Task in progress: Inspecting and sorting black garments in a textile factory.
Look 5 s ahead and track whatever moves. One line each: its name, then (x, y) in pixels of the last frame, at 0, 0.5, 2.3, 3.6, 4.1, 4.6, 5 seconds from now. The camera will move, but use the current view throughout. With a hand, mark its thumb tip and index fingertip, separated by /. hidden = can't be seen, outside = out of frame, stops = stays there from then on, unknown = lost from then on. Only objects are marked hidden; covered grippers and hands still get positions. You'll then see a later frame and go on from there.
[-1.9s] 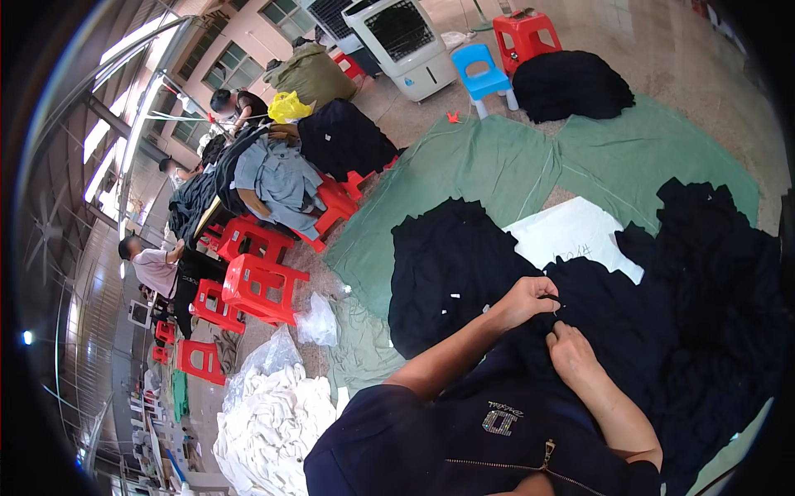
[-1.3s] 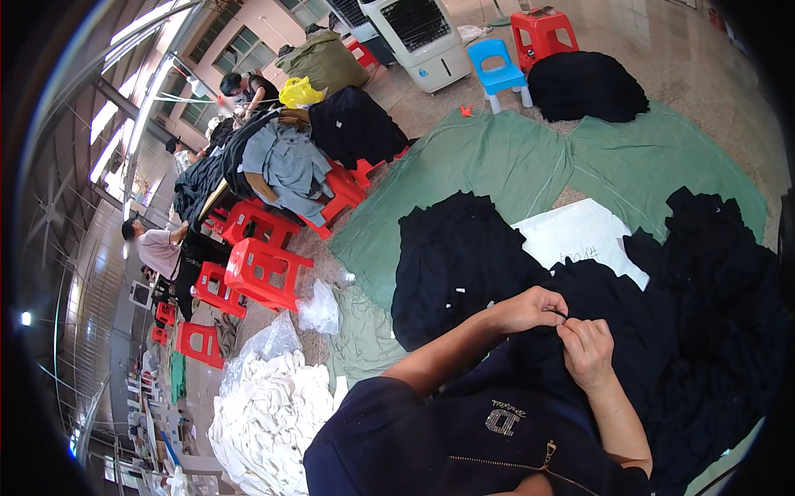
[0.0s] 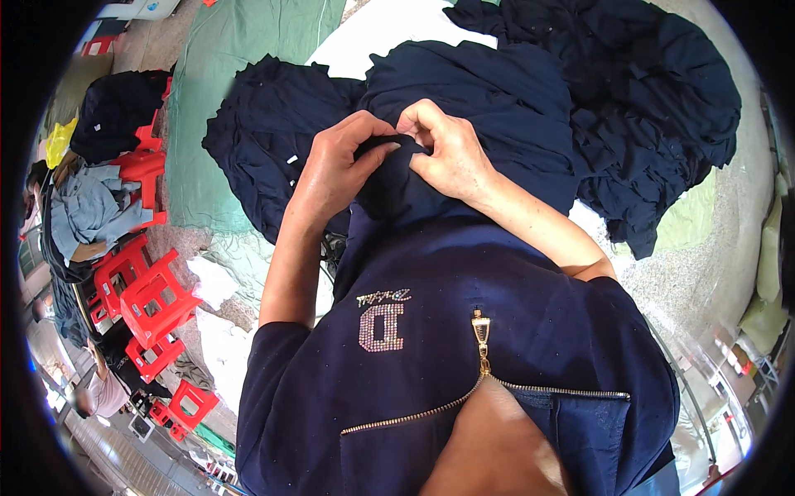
black buttoned garment: (472, 112) (469, 116) (667, 75) hidden hidden hidden hidden
black buttoned garment: hidden hidden (467, 78) (467, 185) (482, 183) (470, 165) (484, 165)
black long-sleeved garment: hidden hidden hidden hidden (570, 160) outside hidden
left hand: (389, 149)/(389, 136) (388, 152)/(394, 136) (350, 120)/(339, 112) (277, 159)/(283, 151) (357, 189)/(359, 185) (382, 155)/(383, 150) (391, 161)/(391, 153)

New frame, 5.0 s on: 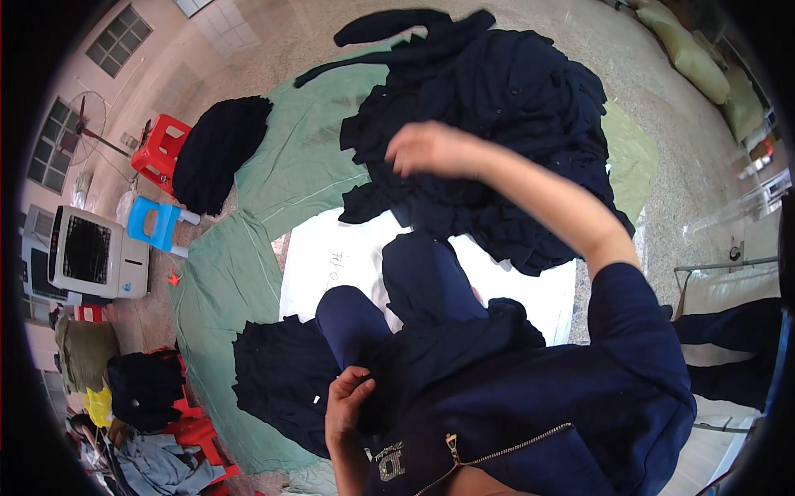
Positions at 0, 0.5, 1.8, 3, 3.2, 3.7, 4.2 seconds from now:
black buttoned garment: (435, 341) (337, 322) (413, 293) (400, 299) stops
left hand: (374, 382)/(370, 377) (188, 381)/(178, 371) (384, 347)/(390, 333) (372, 350)/(377, 346) (376, 347)/(380, 340) (383, 356)/(378, 348) (382, 360)/(377, 351)
right hand: (400, 168)/(388, 162) (426, 253)/(402, 242) (410, 368)/(401, 366) (395, 360)/(393, 363) (394, 351)/(394, 354) (393, 351)/(395, 353) (394, 346)/(393, 347)

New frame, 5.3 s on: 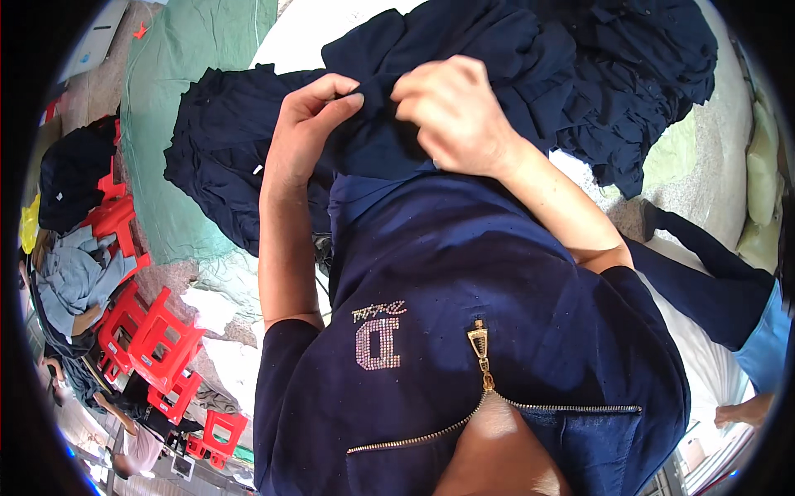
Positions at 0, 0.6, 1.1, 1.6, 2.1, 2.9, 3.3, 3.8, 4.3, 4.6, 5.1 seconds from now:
left hand: (361, 98)/(363, 96) (376, 99)/(368, 93) (388, 117)/(390, 106) (403, 128)/(391, 110) (403, 127)/(393, 114) (397, 120)/(397, 112) (390, 126)/(386, 113) (344, 115)/(345, 109) (341, 75)/(346, 70) (341, 82)/(343, 76) (369, 106)/(370, 98)
right hand: (423, 113)/(411, 103) (412, 130)/(404, 120) (412, 122)/(413, 118) (414, 127)/(407, 108) (424, 122)/(428, 116) (424, 124)/(420, 117) (421, 123)/(414, 113) (442, 90)/(433, 80) (381, 110)/(368, 109) (392, 119)/(383, 118) (396, 130)/(389, 125)

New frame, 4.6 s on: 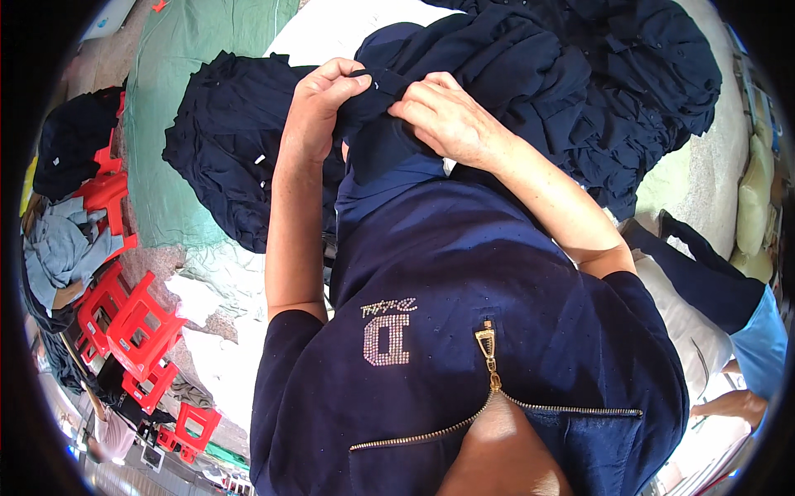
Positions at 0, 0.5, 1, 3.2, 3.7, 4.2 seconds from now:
left hand: (364, 79)/(367, 73) (391, 105)/(392, 98) (401, 116)/(407, 115) (331, 162)/(327, 159) (303, 99)/(280, 96) (283, 64)/(249, 68)
right hand: (409, 122)/(401, 120) (416, 131)/(411, 125) (422, 133)/(416, 124) unknown

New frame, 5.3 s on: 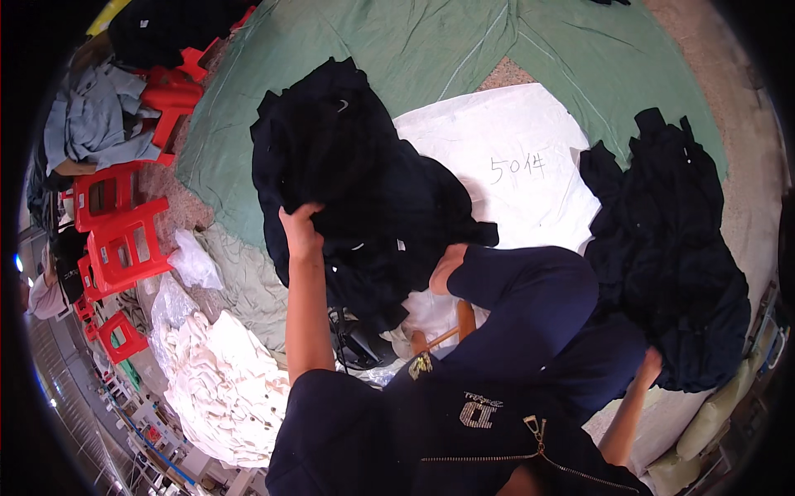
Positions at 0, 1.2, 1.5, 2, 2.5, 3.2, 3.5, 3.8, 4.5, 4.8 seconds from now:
black buttoned garment: (323, 149) (634, 432) (494, 324) (501, 357) (549, 360) (545, 390) (541, 386) (544, 376) (545, 388) (544, 386)
left hand: (314, 208)/(303, 180) (638, 481)/(666, 486) (381, 298)/(414, 283) (400, 323)/(426, 301) (473, 371)/(483, 373) (497, 424)/(506, 415) (523, 380)/(548, 379) (528, 361)/(544, 363) (547, 389)/(548, 385) (541, 390)/(545, 382)
right hand: (648, 337)/(649, 332) (539, 325)/(542, 283) (466, 305)/(466, 265) (563, 421)/(583, 380) (658, 388)/(663, 380) (523, 395)/(530, 392) (526, 397)/(530, 400) (535, 390)/(537, 394) (542, 398)/(549, 407) (543, 392)/(550, 401)

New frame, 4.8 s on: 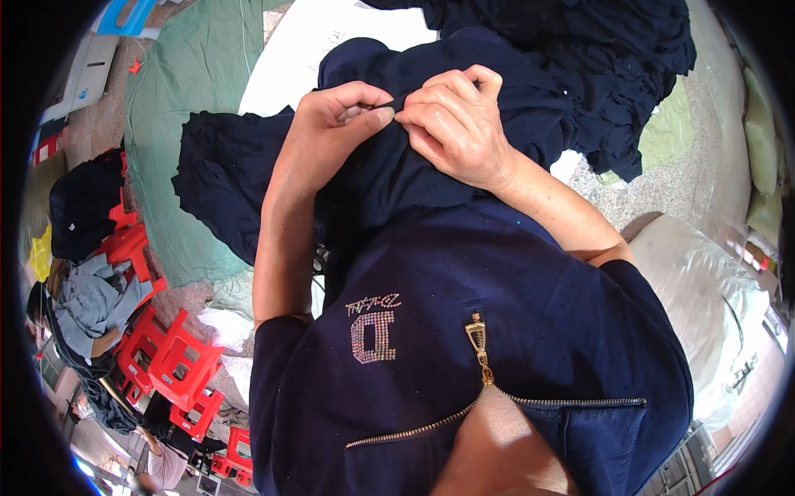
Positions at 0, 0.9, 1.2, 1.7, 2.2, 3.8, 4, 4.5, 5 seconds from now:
black buttoned garment: (441, 130) (441, 134) (442, 134) (440, 130) (425, 141) (431, 130) (432, 130) (434, 128) (438, 127)
left hand: (388, 117)/(390, 110) (395, 122)/(389, 104) (393, 122)/(389, 106) (393, 118)/(396, 106) (338, 109)/(335, 111) (355, 116)/(361, 113) (357, 119)/(362, 117) (372, 131)/(363, 114) (363, 124)/(363, 108)
right hand: (406, 122)/(406, 116) (409, 117)/(408, 109) (412, 117)/(416, 114) (417, 116)/(422, 117) (389, 109)/(370, 87) (379, 129)/(384, 124) (379, 124)/(385, 124) (385, 123)/(383, 109) (388, 118)/(391, 108)

